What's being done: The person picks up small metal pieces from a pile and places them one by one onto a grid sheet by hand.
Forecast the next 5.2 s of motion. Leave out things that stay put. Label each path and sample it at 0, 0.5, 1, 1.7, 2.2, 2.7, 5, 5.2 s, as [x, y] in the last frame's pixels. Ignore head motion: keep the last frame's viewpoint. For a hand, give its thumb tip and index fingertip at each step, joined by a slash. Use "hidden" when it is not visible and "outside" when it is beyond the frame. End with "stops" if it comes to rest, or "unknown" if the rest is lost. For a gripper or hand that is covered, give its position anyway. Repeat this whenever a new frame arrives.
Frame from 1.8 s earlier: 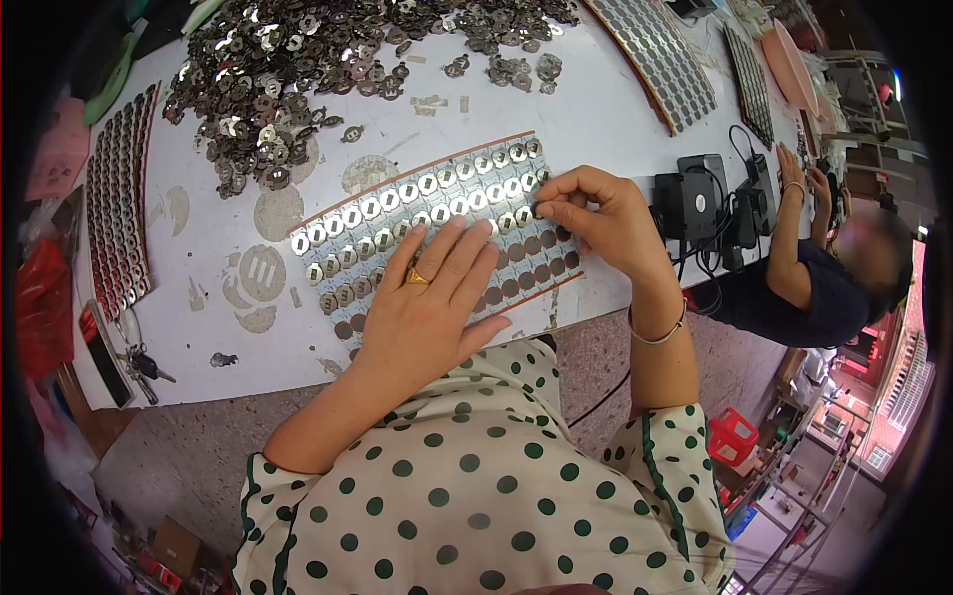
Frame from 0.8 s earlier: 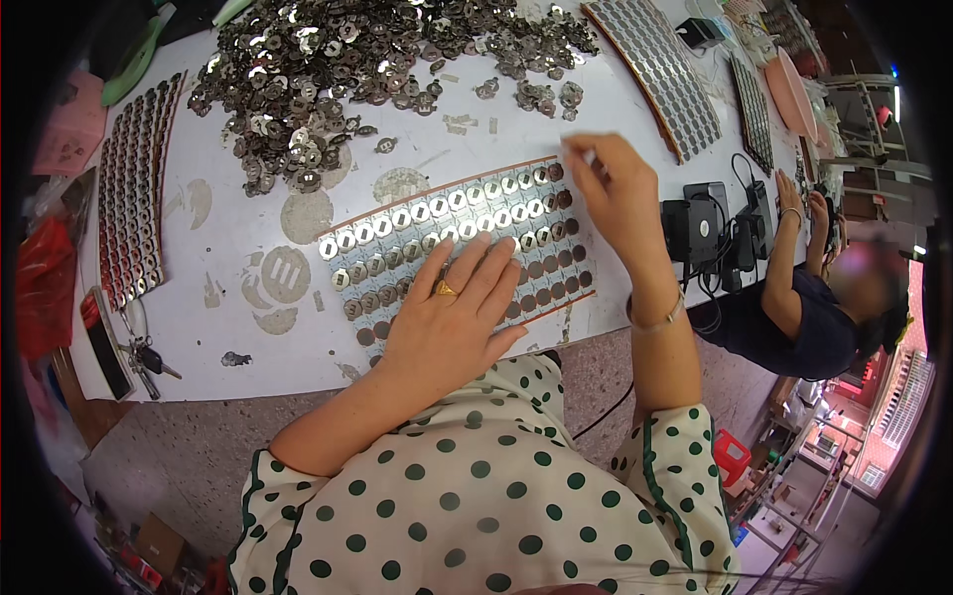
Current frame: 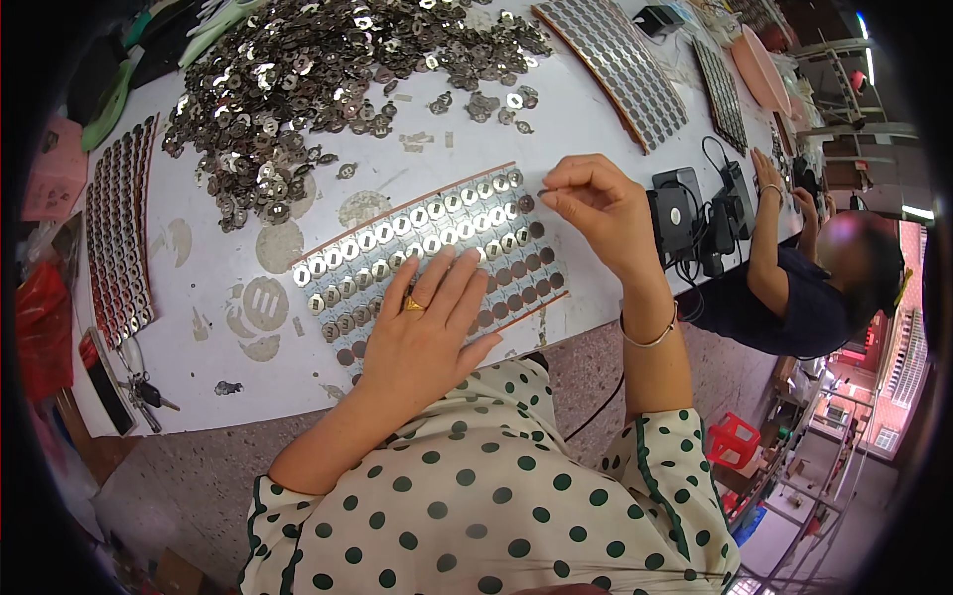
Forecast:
small round metal piece: [545, 189] [537, 223] [536, 228] [537, 218] stops
small round metal piece: hidden hidden hidden hidden [456, 308] [398, 331] hidden hidden
small round metal piece: hidden hidden hidden hidden hidden hidden [363, 234] [354, 280]
right hand: [549, 195]/[548, 178] [537, 232]/[536, 219] [543, 239]/[541, 222] [547, 138]/[538, 110] [471, 298]/[446, 253] [397, 338]/[378, 318] [370, 227]/[352, 192] [367, 275]/[348, 228]

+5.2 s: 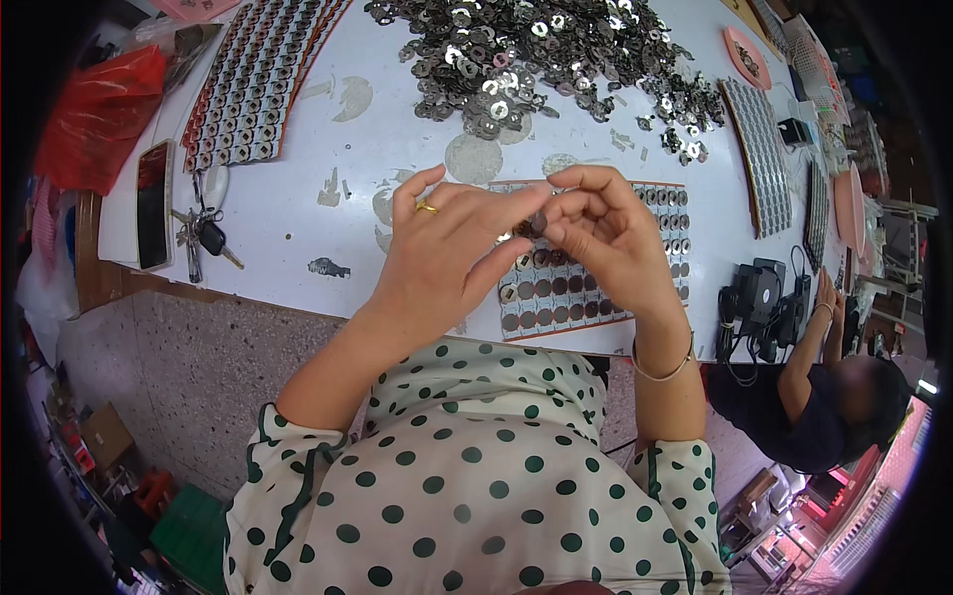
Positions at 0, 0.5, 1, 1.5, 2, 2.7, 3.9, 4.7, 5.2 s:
small round metal piece: [536, 225] [551, 255] [525, 286] [523, 290] [520, 290] [524, 293] hidden hidden hidden
left hand: [524, 252]/[534, 209] [534, 286]/[540, 246] [504, 338]/[507, 298] [507, 351]/[503, 298] [508, 350]/[501, 301] [512, 352]/[494, 311] [526, 302]/[529, 286] [519, 350]/[519, 296] [517, 344]/[510, 303]
right hand: [553, 226]/[552, 178] [568, 256]/[562, 243] [541, 293]/[536, 271] [534, 300]/[535, 282] [533, 297]/[534, 282] [533, 310]/[535, 290] [566, 285]/[576, 235] [557, 291]/[557, 280] [550, 296]/[552, 280]

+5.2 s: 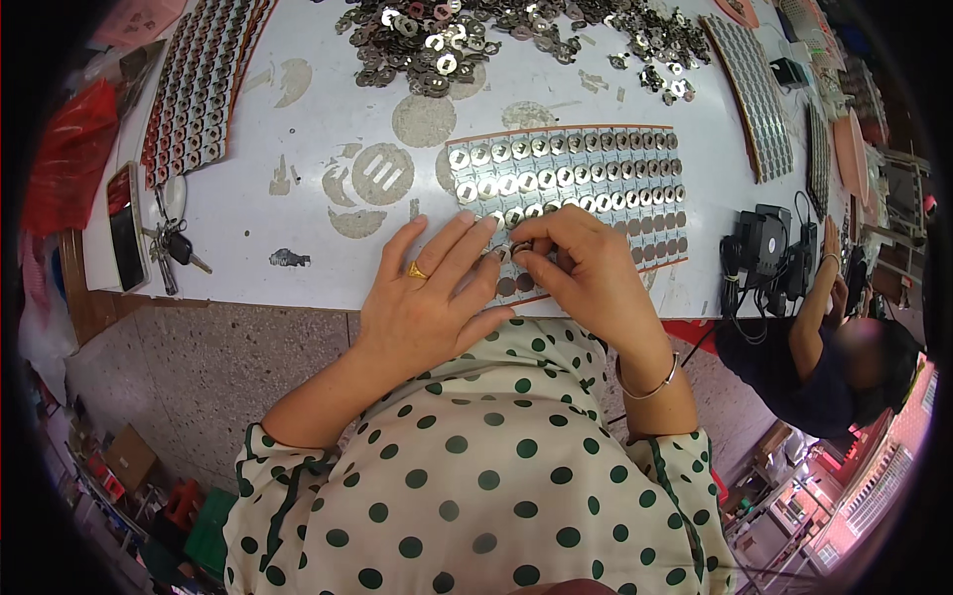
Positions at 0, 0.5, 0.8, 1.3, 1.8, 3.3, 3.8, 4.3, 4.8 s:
small round metal piece: hidden hidden hidden [548, 122] [535, 210] [537, 244] [537, 244] hidden hidden
small round metal piece: hidden hidden hidden hidden hidden hidden [514, 121] [525, 208] [548, 220]
left hand: [499, 313]/[486, 270] [504, 311]/[500, 267] [514, 306]/[519, 263] [514, 288]/[516, 237] [516, 234]/[514, 208] [510, 307]/[525, 259] [516, 281]/[529, 227] [506, 219]/[506, 199] [521, 235]/[530, 230]
right hand: [528, 259]/[529, 241] [542, 242]/[539, 225] [516, 65]/[500, 38] [556, 130]/[545, 90] [545, 225]/[539, 170] [569, 182]/[566, 159] [524, 127]/[514, 80] [561, 204]/[559, 140] [574, 229]/[556, 195]

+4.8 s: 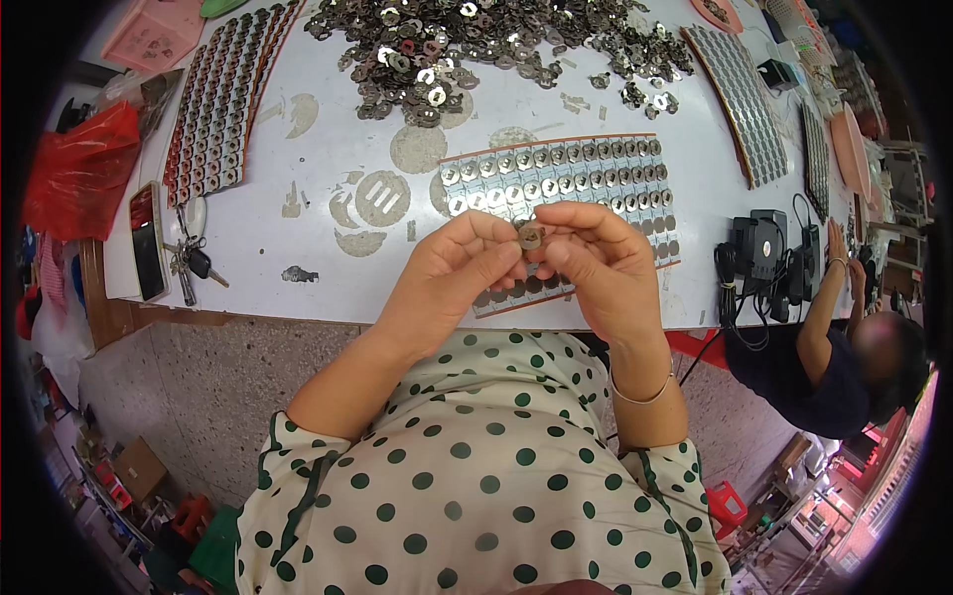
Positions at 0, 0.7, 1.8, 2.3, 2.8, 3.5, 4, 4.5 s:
small round metal piece: [530, 235] [534, 255] [546, 265] hidden hidden hidden hidden hidden
small round metal piece: hidden hidden hidden hidden hidden [514, 233] [538, 246] [552, 255]
left hand: [506, 250]/[515, 245] [513, 314]/[514, 265] [520, 321]/[531, 272] [522, 325]/[530, 277] [515, 317]/[523, 272] [506, 261]/[501, 241] [520, 271]/[517, 255] [521, 317]/[527, 273]
right hand: [554, 242]/[536, 211] [551, 259]/[549, 246] [590, 118]/[589, 95] [536, 87]/[522, 63] [533, 122]/[519, 91] [529, 232]/[523, 212] [540, 261]/[539, 231] [573, 266]/[565, 251]

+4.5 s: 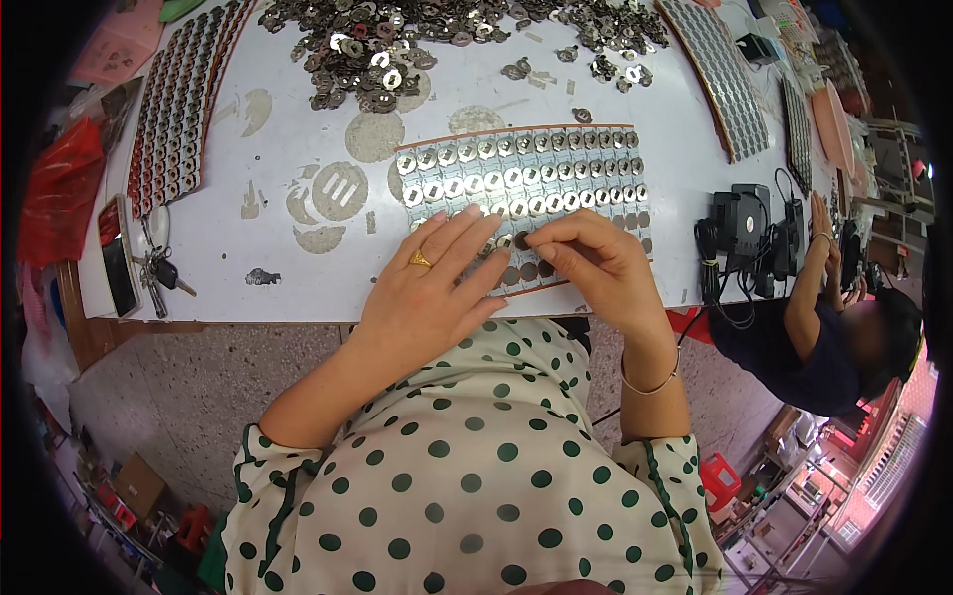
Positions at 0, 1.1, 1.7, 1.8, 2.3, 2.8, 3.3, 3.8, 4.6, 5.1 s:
small round metal piece: [582, 115] [582, 115] [573, 159] [564, 183] [533, 235] [539, 240] [535, 239] [536, 242] hidden hidden
small round metal piece: hidden hidden hidden hidden hidden hidden hidden hidden [573, 109] [602, 180]
left hand: [495, 305]/[498, 259] [495, 309]/[499, 263] [503, 303]/[508, 253] [505, 281]/[508, 228] [518, 251]/[519, 237] [517, 271]/[523, 250] [509, 293]/[519, 256] [493, 278]/[513, 252] [522, 297]/[525, 241] [516, 292]/[523, 238]
right hand: [546, 250]/[537, 234] [533, 255]/[535, 241] [579, 154]/[577, 124] [570, 193]/[574, 148] [544, 245]/[543, 217] [544, 257]/[544, 241] [545, 251]/[546, 239] [543, 256]/[552, 241] [574, 102]/[564, 76] [618, 179]/[603, 163]

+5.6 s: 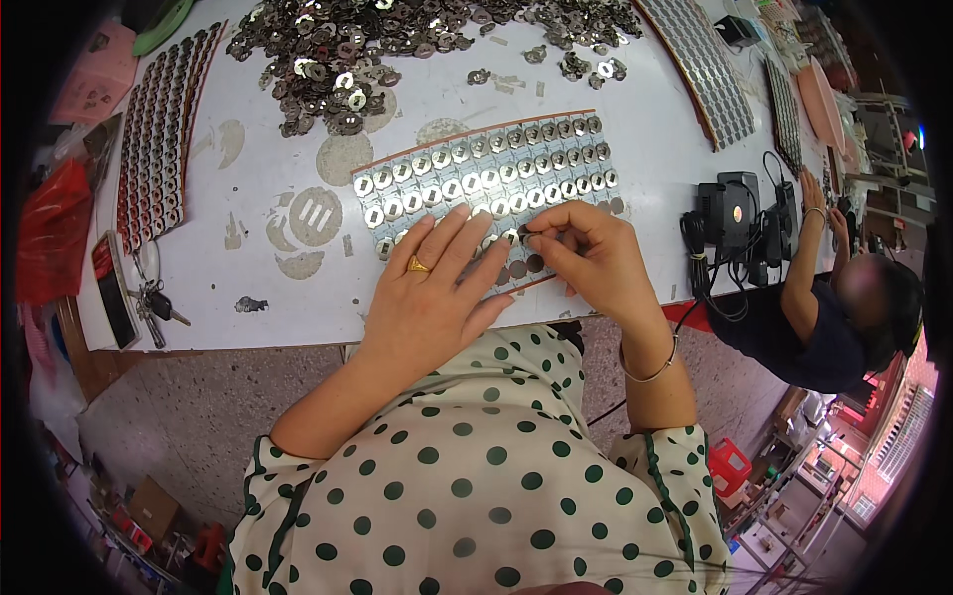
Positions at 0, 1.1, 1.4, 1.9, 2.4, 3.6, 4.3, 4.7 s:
small round metal piece: hidden hidden [502, 84] [475, 176] [482, 183] [539, 229] [535, 231] hidden
right hand: [535, 247]/[534, 236] [492, 82]/[476, 60] [512, 80]/[500, 71] [488, 174]/[484, 152] [491, 196]/[482, 184] [553, 236]/[547, 225] [539, 245]/[545, 227] [548, 267]/[543, 212]

